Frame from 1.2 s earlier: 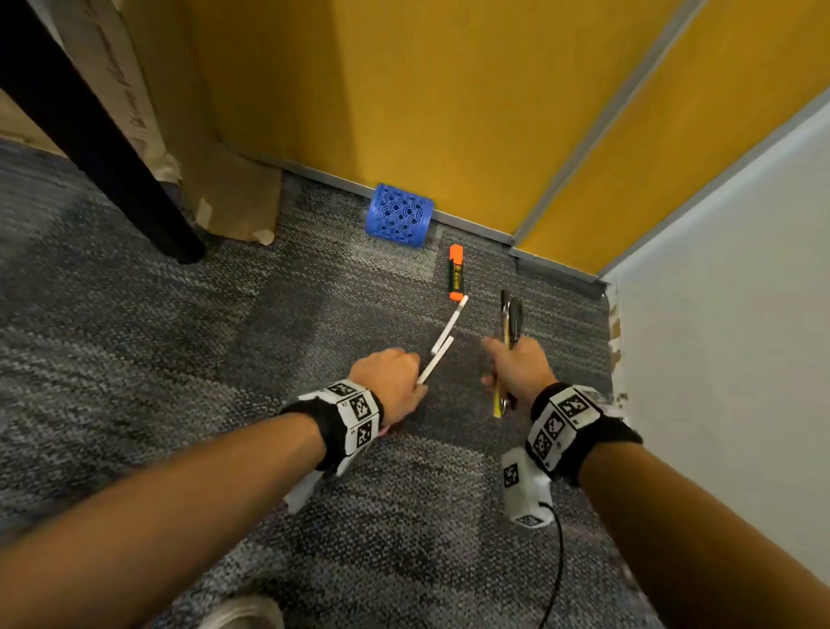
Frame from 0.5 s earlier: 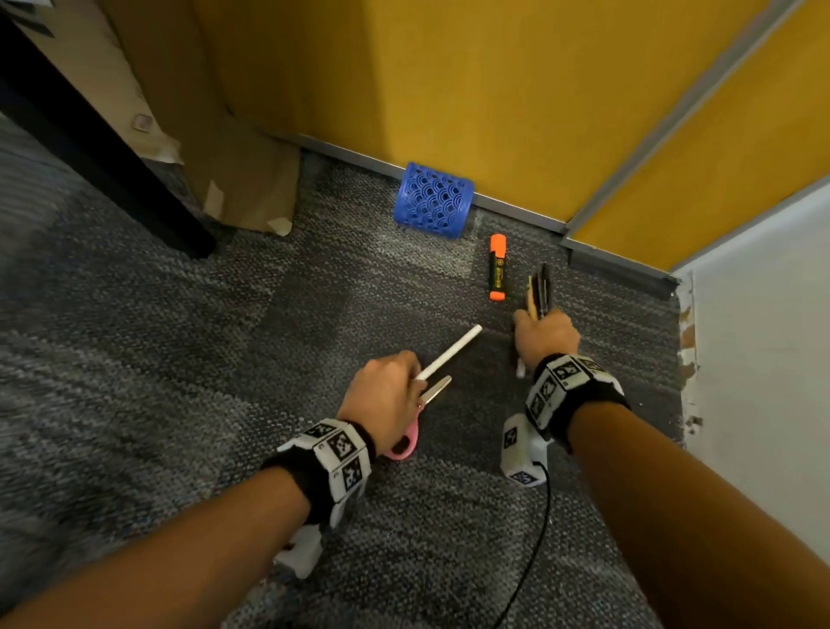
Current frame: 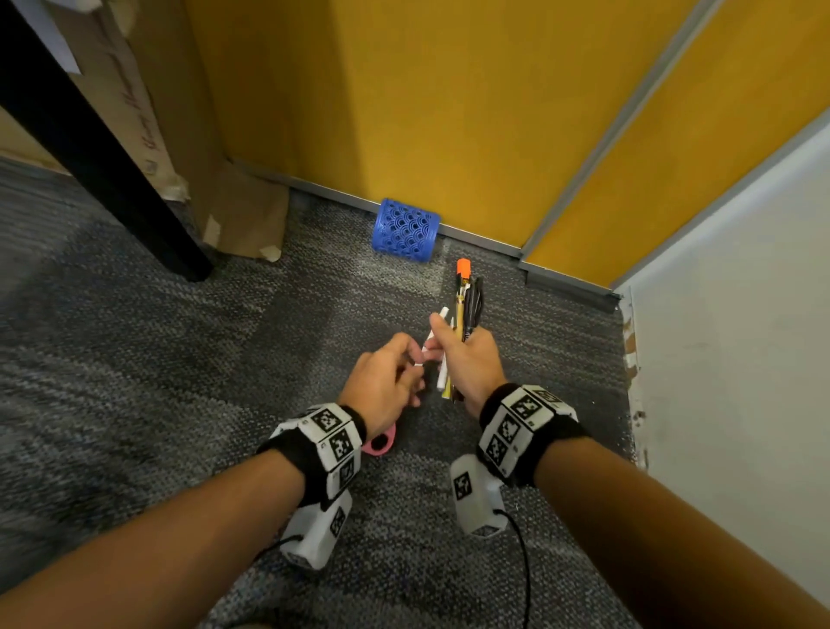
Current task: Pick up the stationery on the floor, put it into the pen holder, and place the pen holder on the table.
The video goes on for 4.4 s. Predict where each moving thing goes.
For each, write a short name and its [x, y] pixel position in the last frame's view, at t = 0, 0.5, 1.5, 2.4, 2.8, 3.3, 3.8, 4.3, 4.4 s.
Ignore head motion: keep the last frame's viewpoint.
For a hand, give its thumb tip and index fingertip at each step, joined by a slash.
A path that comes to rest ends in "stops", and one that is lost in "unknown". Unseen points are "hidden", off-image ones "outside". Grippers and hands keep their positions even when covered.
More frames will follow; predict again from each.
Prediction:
blue perforated pen holder: [405, 230] [405, 230] [405, 230] [449, 309] [464, 359] [393, 336] [331, 353] [319, 350] [315, 354]
orange highlighter: [463, 276] [463, 276] [463, 276] [551, 239] [532, 254] [416, 301] [349, 323] [324, 327] [318, 328]
mint green highlighter: [336, 416] [342, 414] hidden [523, 304] [507, 323] [413, 325] [362, 347] [348, 338] [342, 339]
bunch of black and yellow pens: [466, 324] [458, 350] [485, 272] [575, 261] [558, 278] [456, 309] [390, 348] [371, 343] [364, 344]
white pen: [433, 335] [442, 366] hidden hidden hidden hidden hidden hidden hidden
left hand: [417, 367]/[418, 365] [346, 431]/[323, 397] [396, 236]/[363, 210] [444, 346]/[442, 313] [502, 380]/[478, 285] [422, 373]/[394, 273] [362, 387]/[335, 292] [349, 381]/[316, 291] [342, 381]/[309, 294]
right hand: [431, 315]/[428, 339] [429, 358]/[429, 355] [464, 288]/[483, 288] [520, 268]/[520, 270] [487, 282]/[482, 275] [418, 320]/[443, 271] [407, 267]/[394, 270] [406, 326]/[393, 333] [397, 417]/[377, 386]

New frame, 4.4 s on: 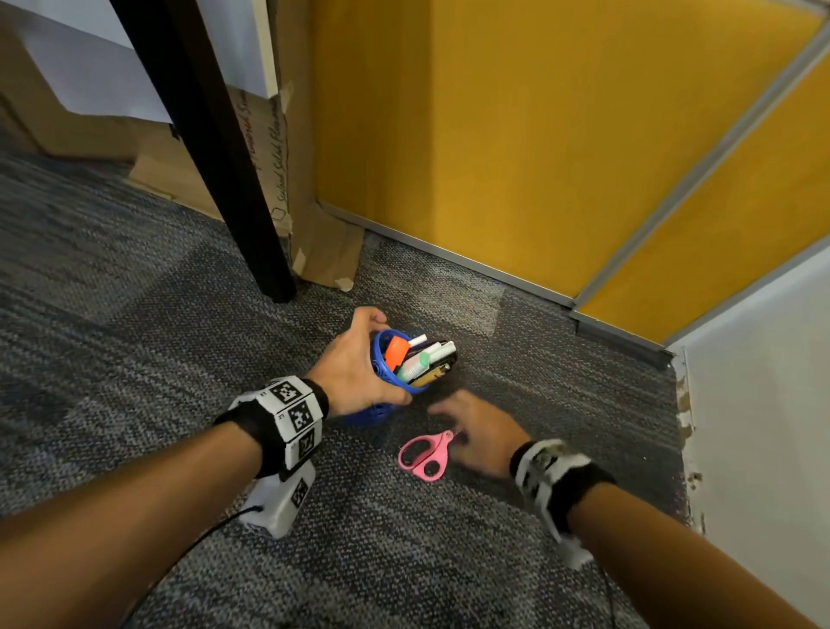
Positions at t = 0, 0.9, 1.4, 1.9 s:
blue perforated pen holder: [386, 376] [451, 368] [576, 281] hidden
orange highlighter: [396, 353] [503, 286] [582, 236] hidden
pink scissors: [431, 453] [467, 337] [584, 245] hidden
mint green highlighter: [416, 364] [536, 295] [626, 242] hidden
bunch of black and yellow pens: [434, 371] [555, 299] [646, 245] hidden
left hand: [413, 402]/[389, 322] [485, 382]/[451, 311] [639, 288]/[572, 204] unknown
right hand: [452, 445]/[434, 414] [489, 321]/[493, 308] [555, 326]/[574, 283] unknown

